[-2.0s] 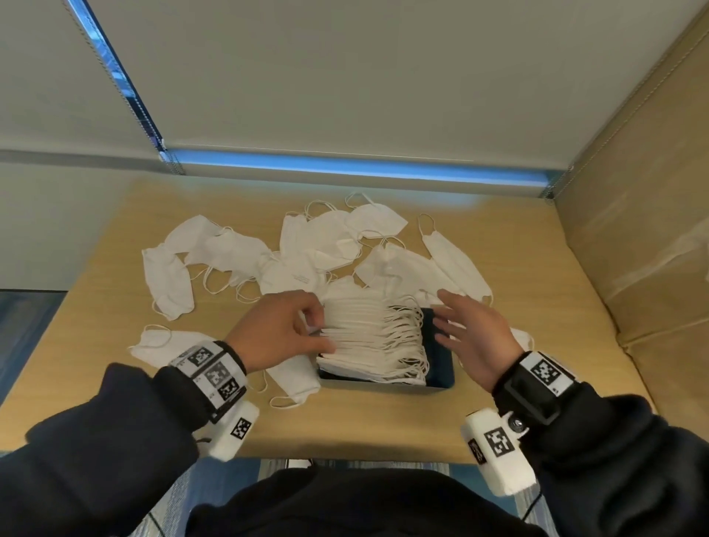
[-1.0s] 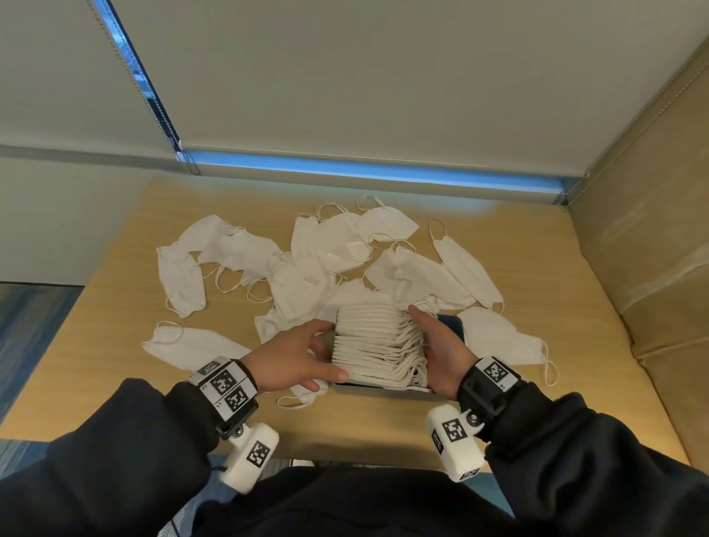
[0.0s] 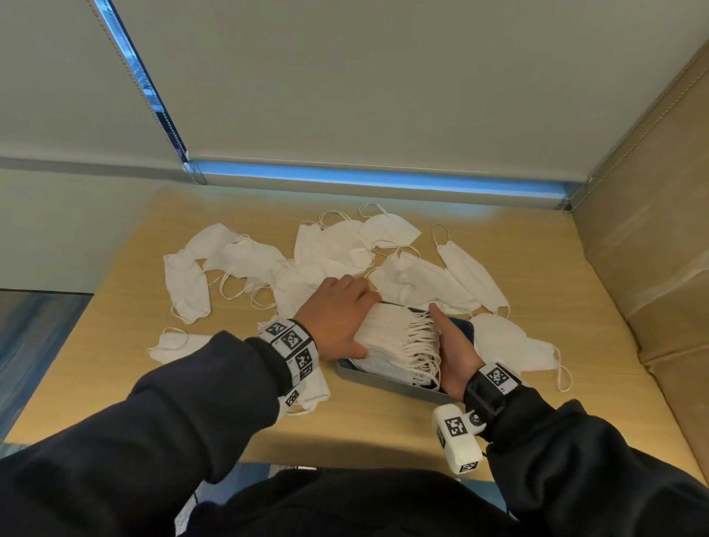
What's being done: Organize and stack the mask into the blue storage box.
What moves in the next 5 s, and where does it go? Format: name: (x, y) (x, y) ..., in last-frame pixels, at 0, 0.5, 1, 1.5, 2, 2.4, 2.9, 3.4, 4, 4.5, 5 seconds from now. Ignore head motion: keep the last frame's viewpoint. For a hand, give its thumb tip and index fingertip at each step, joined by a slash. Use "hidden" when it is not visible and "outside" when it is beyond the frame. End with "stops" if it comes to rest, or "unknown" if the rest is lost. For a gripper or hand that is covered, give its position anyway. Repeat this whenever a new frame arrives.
stack of white masks: (395, 344) (397, 352) (387, 361) stops
white folded mask: (296, 286) (296, 286) (296, 286) (305, 260) (333, 216) (333, 266) (307, 260) (250, 242) (330, 155) (365, 204) (307, 155)
white folded mask: (410, 281) (410, 281) (410, 281) (410, 281) (410, 281) (459, 298) (465, 293) (452, 291) (396, 235) (385, 247) (317, 189)
white folded mask: (390, 230) (390, 230) (390, 230) (390, 230) (390, 230) (390, 230) (390, 230) (390, 230) (390, 230) (390, 230) (376, 225)
left hand: (367, 354)/(378, 298) (374, 382)/(390, 299) (328, 283)/(329, 263) (298, 297)/(290, 263) (331, 241)/(328, 231) (339, 297)/(337, 281) (304, 298)/(307, 279) (243, 264)/(244, 258) (342, 198)/(336, 188) (326, 208)/(322, 202) (296, 212)/(295, 201)
right hand: (428, 305)/(399, 321) (429, 308)/(412, 328) (456, 265)/(449, 274) (423, 295)/(418, 263) (478, 256)/(475, 249) (438, 298)/(443, 270) (454, 278)/(450, 241) (438, 281)/(439, 272) (398, 213)/(393, 213) (396, 238)/(392, 227) (360, 225)/(361, 220)

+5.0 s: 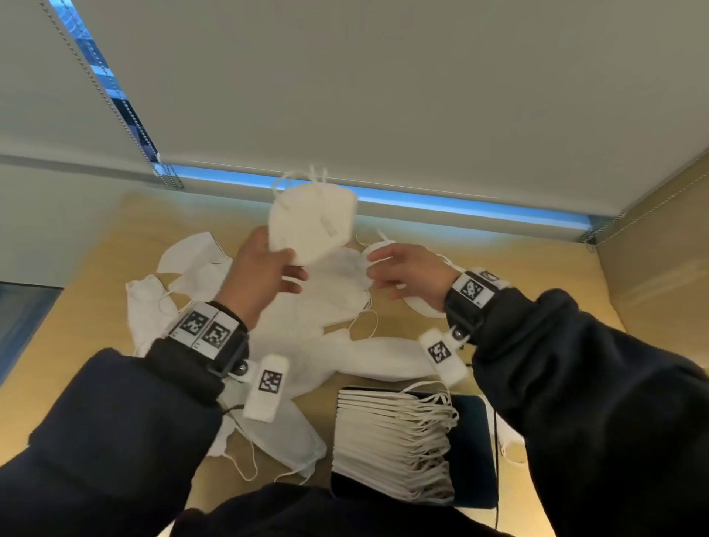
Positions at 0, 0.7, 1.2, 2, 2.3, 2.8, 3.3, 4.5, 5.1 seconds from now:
stack of white masks: (393, 444) (393, 444) (393, 444) (393, 444) (379, 433) (380, 405) (390, 427) (389, 442) (389, 442)
white folded mask: (312, 221) (312, 326) (357, 338) (362, 445) (300, 396) (402, 495) (393, 488) hidden hidden
white folded mask: (317, 218) (316, 323) (361, 334) (361, 418) (302, 378) (399, 472) (390, 469) hidden hidden
white folded mask: (382, 257) (407, 304) (434, 310) (439, 335) (439, 335) (439, 335) (439, 335) (426, 313) (426, 306)
left hand: (290, 256)/(289, 239) (283, 319)/(292, 313) (332, 327)/(341, 315) (307, 415)/(321, 409) (268, 425)/(269, 417) (367, 492)/(379, 473) (366, 497)/(362, 483) (293, 366)/(296, 334) (301, 303)/(284, 257)
right hand: (368, 271)/(368, 262) (398, 282)/(406, 261) (421, 288)/(436, 266) (459, 437)/(467, 419) (392, 531)/(391, 388) (392, 464)/(380, 382) (429, 508)/(437, 489) (427, 314)/(413, 294) (432, 327)/(421, 284)

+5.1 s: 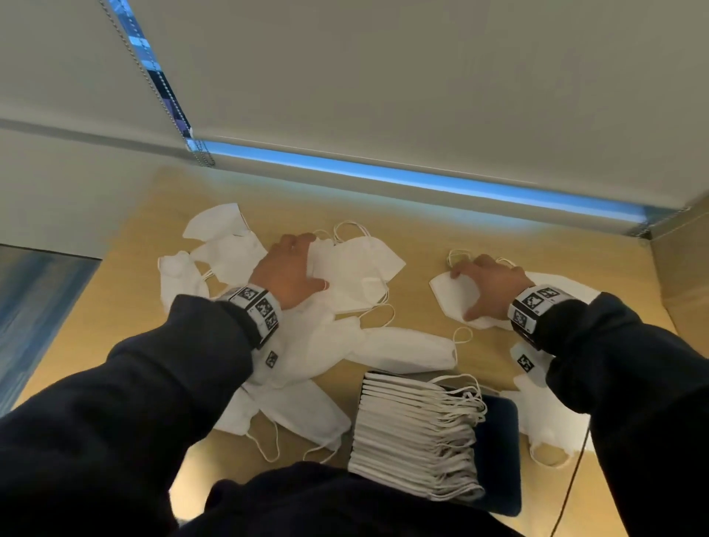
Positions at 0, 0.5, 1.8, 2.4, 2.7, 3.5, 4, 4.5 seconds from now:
white folded mask: (458, 297) (467, 267) (462, 267) (393, 303) (406, 346) (378, 407) (359, 322) (391, 361)
white folded mask: (343, 277) (343, 277) (327, 298) (382, 319) (380, 384) (375, 437) (355, 350) (388, 387)
white folded mask: (373, 259) (370, 238) (370, 259) stops
left hand: (329, 286)/(313, 239) (365, 265)/(361, 241) (302, 289)/(318, 283) (379, 301)/(403, 188) (364, 352)/(377, 333) (374, 377)/(381, 363) (333, 352)/(336, 345) (345, 398)/(357, 412)
right hand: (463, 319)/(454, 273) (465, 259)/(474, 253) (478, 271)/(473, 252) (421, 296)/(406, 288) (432, 344)/(415, 326) (425, 403)/(422, 382) (440, 335)/(434, 329) (397, 387)/(378, 339)

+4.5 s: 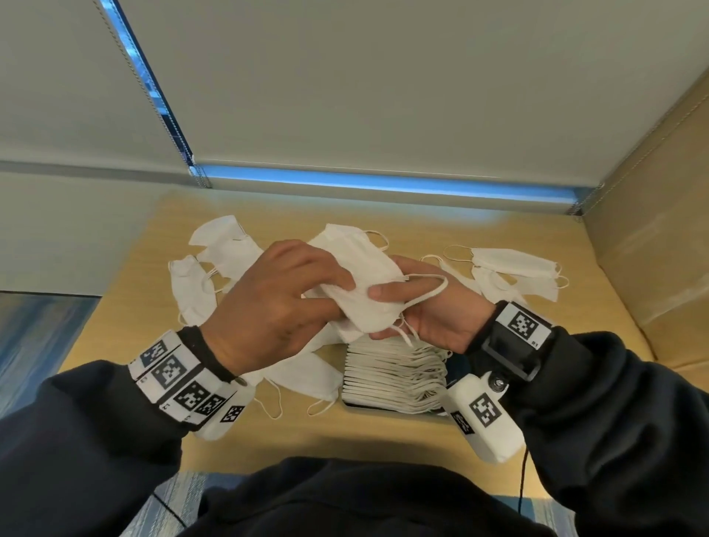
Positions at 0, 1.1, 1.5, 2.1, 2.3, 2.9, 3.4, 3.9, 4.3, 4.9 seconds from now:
white folded mask: (363, 282) (352, 255) (374, 251) (364, 247) (358, 255) (304, 249) (308, 269) (347, 308) (323, 340) (360, 329)
white folded mask: (359, 285) (341, 258) (310, 227) (358, 247) (354, 255) (300, 249) (304, 270) (344, 311) (321, 341) (357, 331)
left hand: (331, 303)/(340, 312) (308, 254)/(320, 246) (283, 228)/(313, 215) (326, 243)/(335, 241) (325, 248)/(333, 240) (273, 249)/(276, 236) (285, 283)/(285, 242) (323, 280)/(341, 242) (291, 327)/(300, 309) (315, 333)/(319, 312)
right hand: (367, 292)/(353, 270) (390, 279)/(380, 265) (389, 275)/(381, 261) (379, 270)/(361, 261) (365, 283)/(355, 268) (392, 276)/(394, 277) (411, 260)/(417, 275) (386, 304)/(392, 305) (419, 307)/(414, 297) (399, 367)/(392, 320)

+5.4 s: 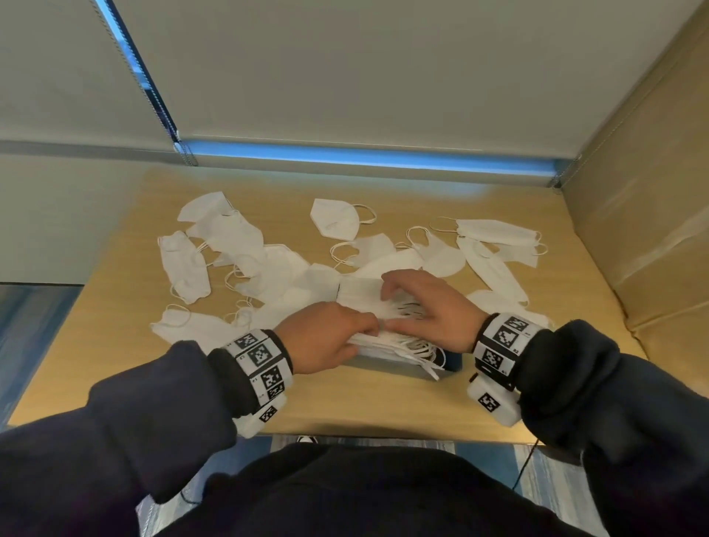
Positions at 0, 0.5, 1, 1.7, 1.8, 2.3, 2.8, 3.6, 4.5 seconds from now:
blue storage box: (399, 345) (391, 343) (398, 341) (412, 342) (413, 342) (410, 342) (405, 346) stops
stack of white masks: (377, 307) (378, 320) (382, 327) (395, 331) (397, 331) (398, 333) (389, 342) stops
white folded mask: (335, 218) (335, 218) (335, 218) (335, 218) (335, 218) (335, 218) (335, 218) (335, 218) (358, 178)
white folded mask: (277, 271) (277, 271) (277, 271) (277, 271) (277, 271) (277, 271) (277, 271) (275, 257) (257, 221)
left hand: (360, 341)/(376, 330) (341, 340)/(346, 335) (335, 329)/(337, 332) (357, 329)/(351, 331) (361, 311)/(347, 290) (374, 355)/(386, 289) (350, 329)/(356, 269) (281, 253)/(298, 237) (251, 246)/(248, 246)
right hand: (382, 327)/(383, 303) (415, 351)/(419, 337) (416, 301)/(400, 316) (432, 295)/(409, 315) (437, 292)/(418, 314) (434, 289)/(412, 314) (467, 268)/(455, 279) (346, 197)/(354, 186) (363, 180)/(366, 182)

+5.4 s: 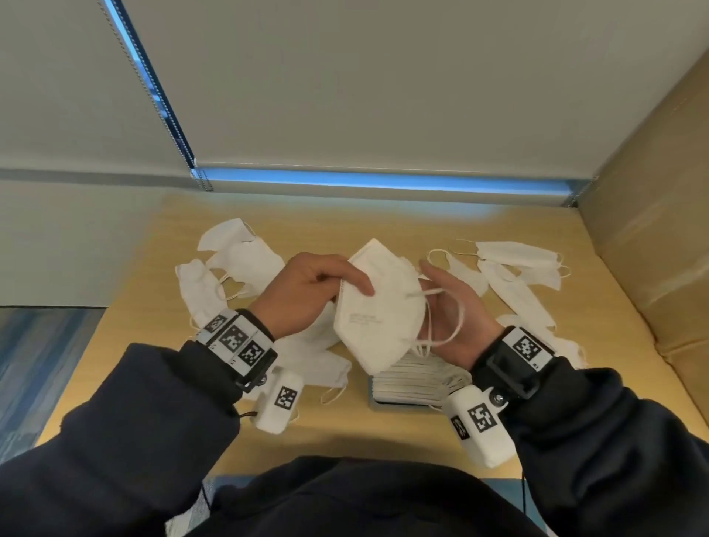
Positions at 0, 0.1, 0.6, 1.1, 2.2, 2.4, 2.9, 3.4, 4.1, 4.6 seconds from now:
white folded mask: (383, 303) (389, 313) (408, 339) (405, 327) (364, 313) (357, 297) (391, 311) (399, 328) (370, 323) (396, 312)
white folded mask: (378, 308) (384, 316) (407, 343) (404, 331) (362, 316) (355, 300) (391, 315) (399, 332) (368, 326) (395, 315)
left hand: (338, 283)/(367, 289) (338, 287)/(369, 296) (374, 320)/(369, 284) (370, 309)/(373, 298) (350, 280)/(354, 269) (332, 275)/(331, 253) (362, 308)/(367, 279) (371, 297)/(384, 282) (332, 315)/(338, 307) (347, 316)/(346, 307)
right hand: (414, 265)/(374, 282) (424, 269)/(381, 297) (465, 319)/(485, 340) (445, 323)/(437, 327) (384, 346)/(379, 331) (419, 306)/(419, 317) (422, 307)/(432, 315) (428, 319)/(431, 321) (431, 285)/(430, 268) (416, 366)/(415, 318)

